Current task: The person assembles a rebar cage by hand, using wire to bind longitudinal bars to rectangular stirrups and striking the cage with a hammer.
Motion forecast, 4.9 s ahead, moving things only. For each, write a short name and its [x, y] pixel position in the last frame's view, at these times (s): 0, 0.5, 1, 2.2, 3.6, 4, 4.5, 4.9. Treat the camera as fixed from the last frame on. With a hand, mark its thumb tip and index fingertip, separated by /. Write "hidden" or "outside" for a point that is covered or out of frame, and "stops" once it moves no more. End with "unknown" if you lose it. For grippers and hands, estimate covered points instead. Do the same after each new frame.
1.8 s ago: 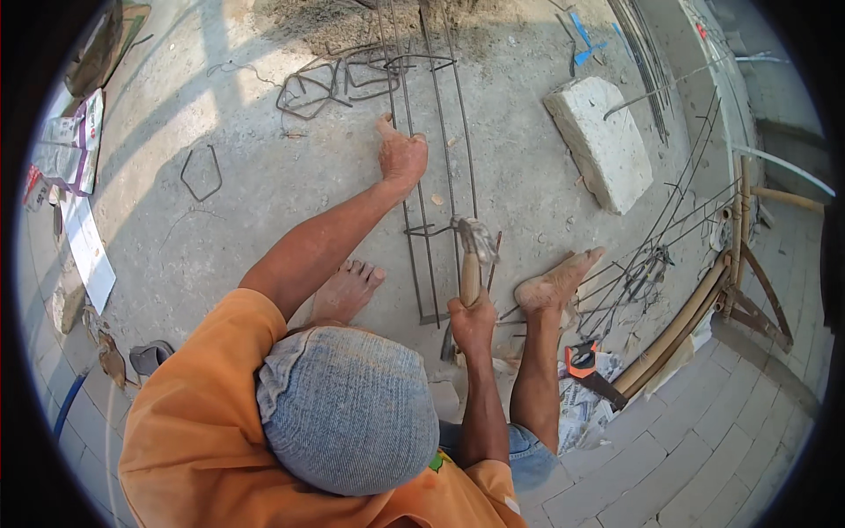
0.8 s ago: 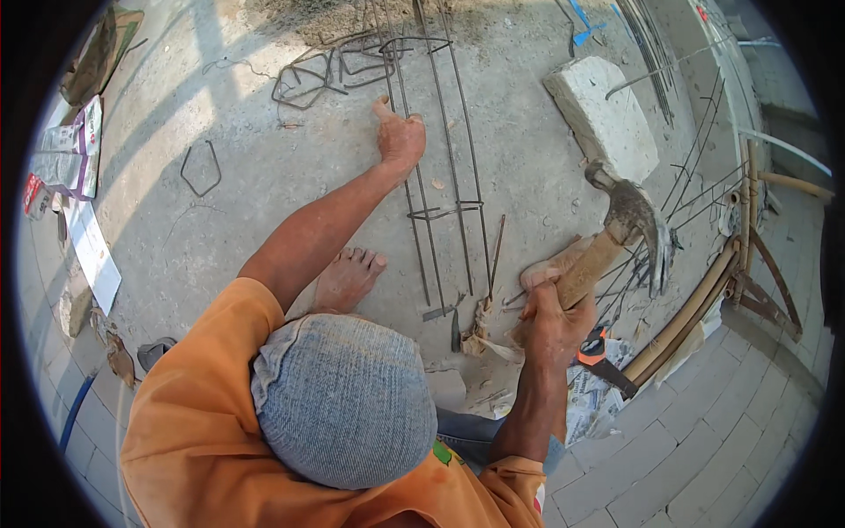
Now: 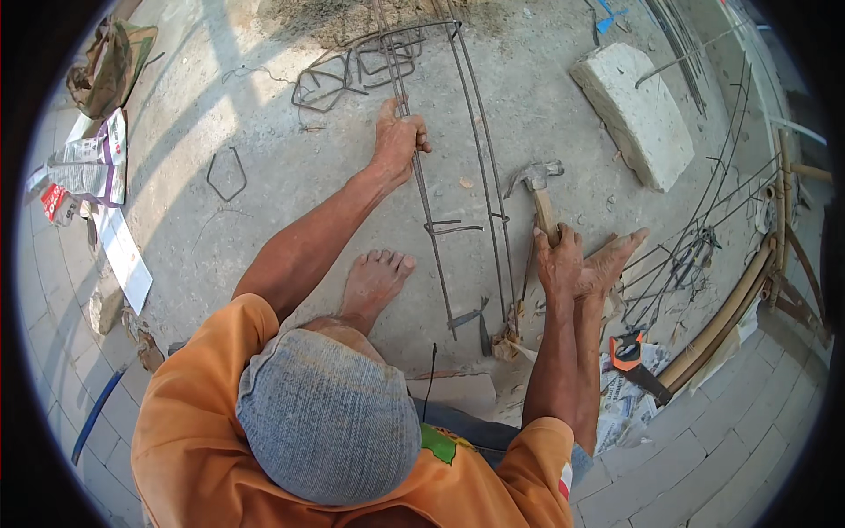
long rebar cage with rectangular stirrups: [449, 129] [458, 126] [452, 127] [444, 133] [440, 91] [427, 89] [433, 74] [460, 99]
left hand: [421, 124]/[406, 98] [413, 123]/[384, 93] [498, 244]/[498, 234] [440, 212]/[456, 221] [417, 170]/[406, 165] [430, 126]/[418, 120] [431, 118]/[431, 103] [444, 141]/[437, 126]
right hand: [542, 231]/[560, 226] [494, 249]/[503, 229] [500, 240]/[496, 230] [481, 230]/[473, 241] [476, 162]/[472, 152] [476, 197]/[480, 179] [489, 204]/[493, 182] [494, 215]/[490, 198]

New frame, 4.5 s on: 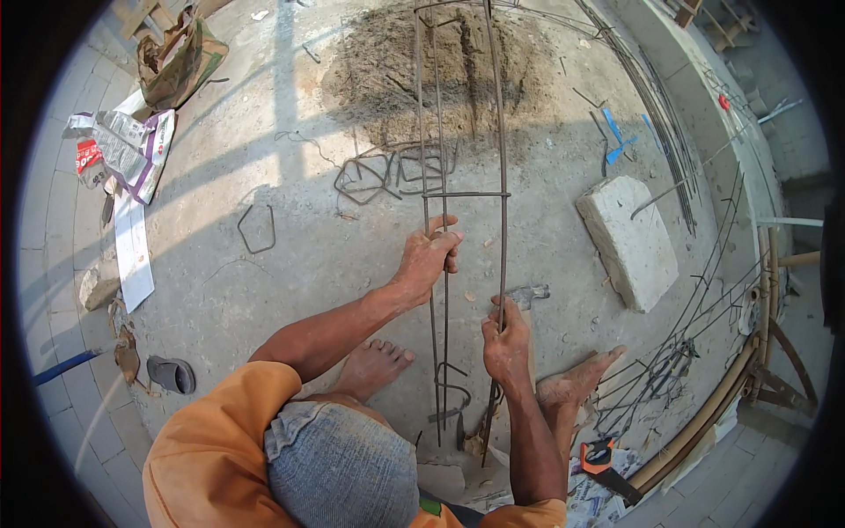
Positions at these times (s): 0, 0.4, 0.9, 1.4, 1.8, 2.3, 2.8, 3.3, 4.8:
long rebar cage with rectangular stirrups: [465, 195] [482, 219] [502, 245] [499, 248] [503, 247] [505, 247] [506, 245] [510, 246] [512, 252]
claw hammer with wooden handle: [527, 323] [527, 323] [527, 323] [527, 323] [532, 331] [594, 329] [531, 299] [758, 352] [533, 281]
left hand: [456, 235]/[457, 220] [461, 256]/[457, 239] [468, 268]/[464, 264] [464, 267]/[465, 247] [465, 258]/[462, 244] [469, 271]/[463, 265] [464, 288]/[467, 299] [466, 288]/[466, 298] [473, 295]/[468, 305]
right hand: [490, 318]/[497, 299] [492, 327]/[491, 311] [480, 337]/[479, 329] [494, 338]/[508, 333] [523, 346]/[540, 338] [570, 331]/[574, 331] [518, 299]/[517, 311] [761, 320]/[737, 312] [542, 292]/[534, 299]

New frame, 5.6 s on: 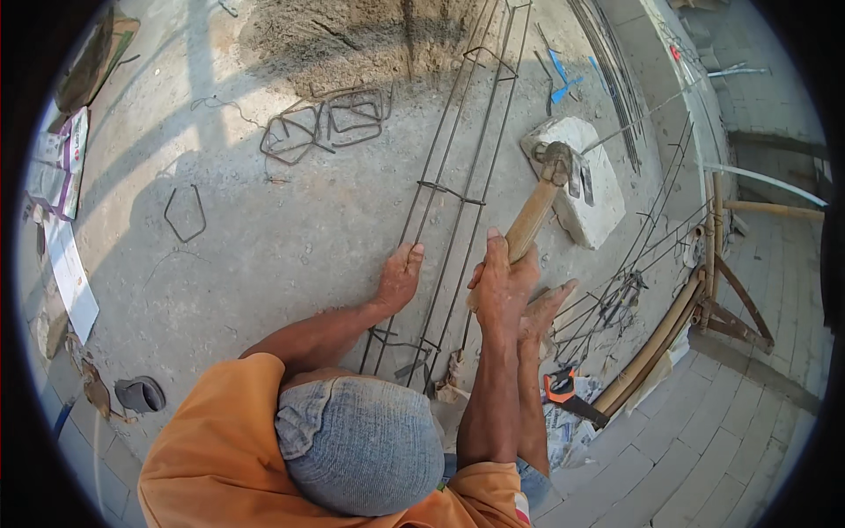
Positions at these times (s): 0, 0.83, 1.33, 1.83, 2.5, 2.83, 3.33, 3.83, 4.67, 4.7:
long rebar cage with rectangular stirrups: [452, 193] [453, 198] [460, 202] [466, 201] [475, 204] [465, 199] [465, 202] [460, 197] [454, 188] [449, 187]
claw hammer with wooden handle: [528, 222] [640, 228] [527, 222] [487, 253] [483, 266] [700, 275] [557, 226] [543, 271] [507, 273] [507, 273]
left hand: [423, 260]/[416, 273] [426, 246]/[416, 262] [427, 248]/[420, 262] [438, 244]/[430, 257] [448, 250]/[438, 260] [436, 249]/[423, 263] [439, 256]/[428, 269] [427, 239]/[418, 257] [407, 230]/[407, 252] [403, 229]/[403, 251]
right hand: [494, 230]/[496, 242] [605, 236]/[596, 251] [491, 241]/[493, 253] [491, 256]/[488, 266] [462, 278]/[464, 283] [662, 262]/[654, 271] [516, 244]/[518, 251] [529, 282]/[530, 286] [437, 245]/[444, 246] [435, 245]/[440, 245]

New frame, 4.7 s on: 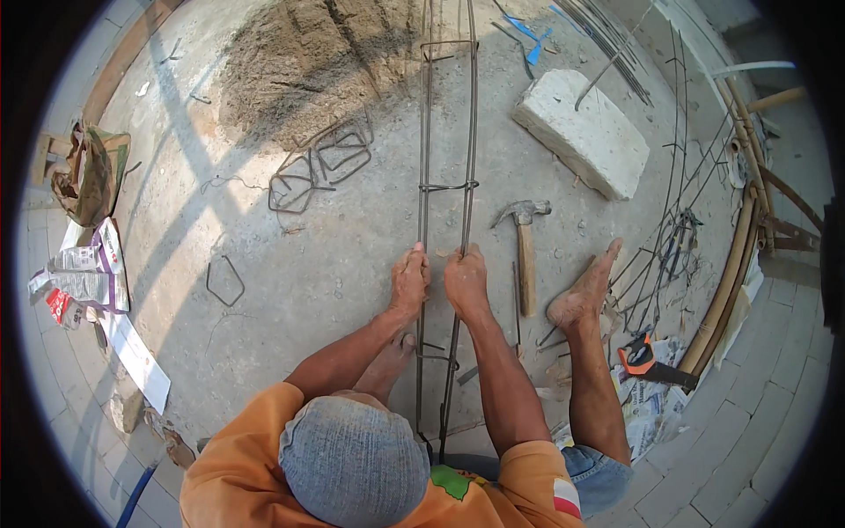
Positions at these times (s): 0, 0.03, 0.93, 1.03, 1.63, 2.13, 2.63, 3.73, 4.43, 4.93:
long rebar cage with rectangular stirrups: [448, 187] [442, 188] [445, 186] [451, 175] [433, 176] [435, 178] [444, 173] [454, 197] [474, 181] [473, 213]
left hand: [417, 243]/[424, 264] [413, 243]/[421, 264] [414, 241]/[428, 254] [415, 235]/[427, 250] [446, 98]/[434, 114] [444, 109]/[449, 119] [454, 94]/[460, 113] [432, 184]/[438, 188] [445, 104]/[489, 137] [482, 97]/[504, 116]
right hand: [450, 248]/[459, 246] [447, 248]/[455, 247] [455, 247]/[462, 246] [460, 243]/[469, 241] [427, 255]/[450, 243] [426, 259]/[446, 246] [450, 246]/[464, 236] [508, 165]/[496, 189] [473, 30]/[471, 64] [484, 41]/[473, 75]

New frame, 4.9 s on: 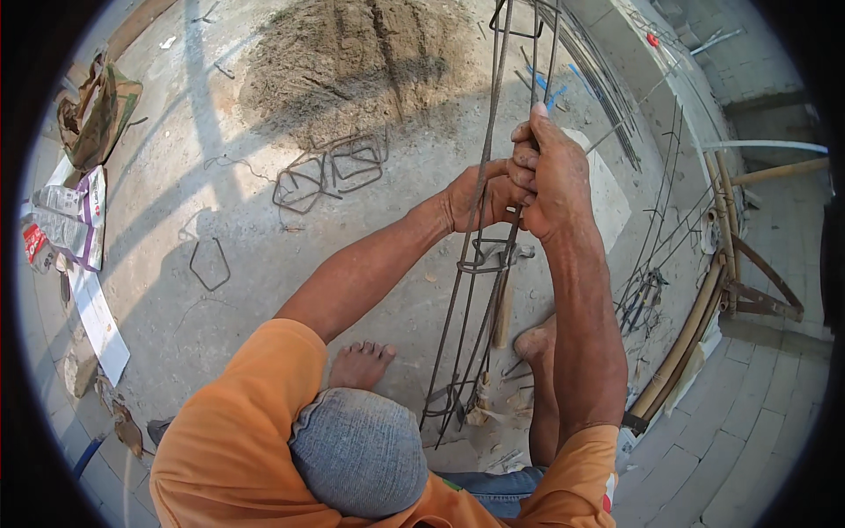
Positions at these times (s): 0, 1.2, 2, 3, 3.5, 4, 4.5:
long rebar cage with rectangular stirrups: [488, 251] [444, 244] [442, 245] [396, 240] [366, 240] [269, 190] [342, 188]
left hand: [516, 149]/[531, 170] [423, 164]/[425, 181] [415, 180]/[413, 188] [361, 193]/[364, 197] [354, 180]/[362, 167] [255, 118]/[258, 97] [299, 130]/[317, 115]
right hand: [539, 105]/[522, 132] [494, 250]/[459, 275] [474, 260]/[458, 278] [499, 288]/[506, 290] [407, 278]/[411, 301] [314, 246]/[328, 249] [405, 231]/[415, 232]

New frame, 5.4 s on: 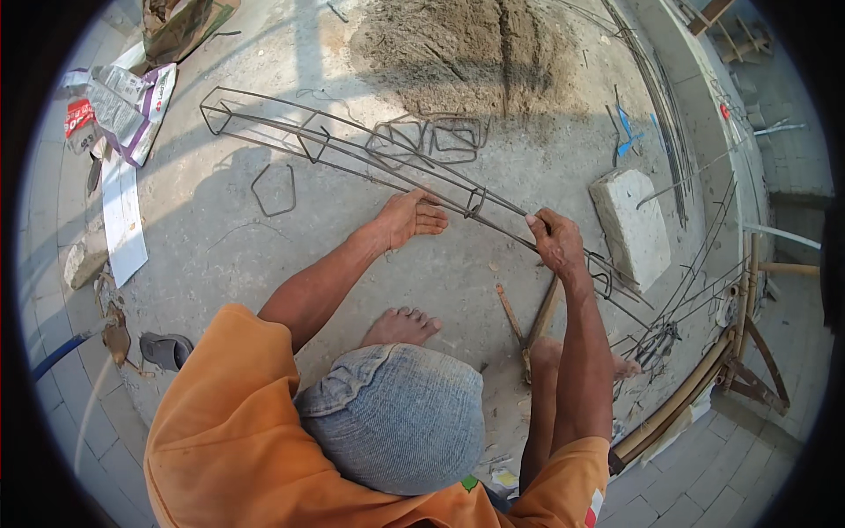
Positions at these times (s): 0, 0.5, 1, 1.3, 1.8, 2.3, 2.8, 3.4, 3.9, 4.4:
long rebar cage with rectangular stirrups: [442, 187] [437, 200] [445, 218] [447, 217] [456, 215] [467, 234] [459, 200] [510, 151] [501, 157] [491, 139]
left hand: [427, 182]/[438, 203] [414, 235]/[411, 213] [427, 214]/[399, 207] [427, 211]/[399, 200] [430, 202]/[398, 192] [429, 214]/[399, 200] [449, 173]/[422, 164] [498, 108]/[450, 102] [265, 117]/[272, 127] [329, 49]/[371, 62]
right hand: [531, 215]/[537, 223] [521, 232]/[531, 243] [504, 253]/[509, 252] [503, 245]/[506, 241] [500, 237]/[508, 241] [525, 272]/[535, 285] [548, 221]/[560, 234] [604, 201]/[631, 173] [664, 233]/[670, 232] [643, 254]/[646, 255]

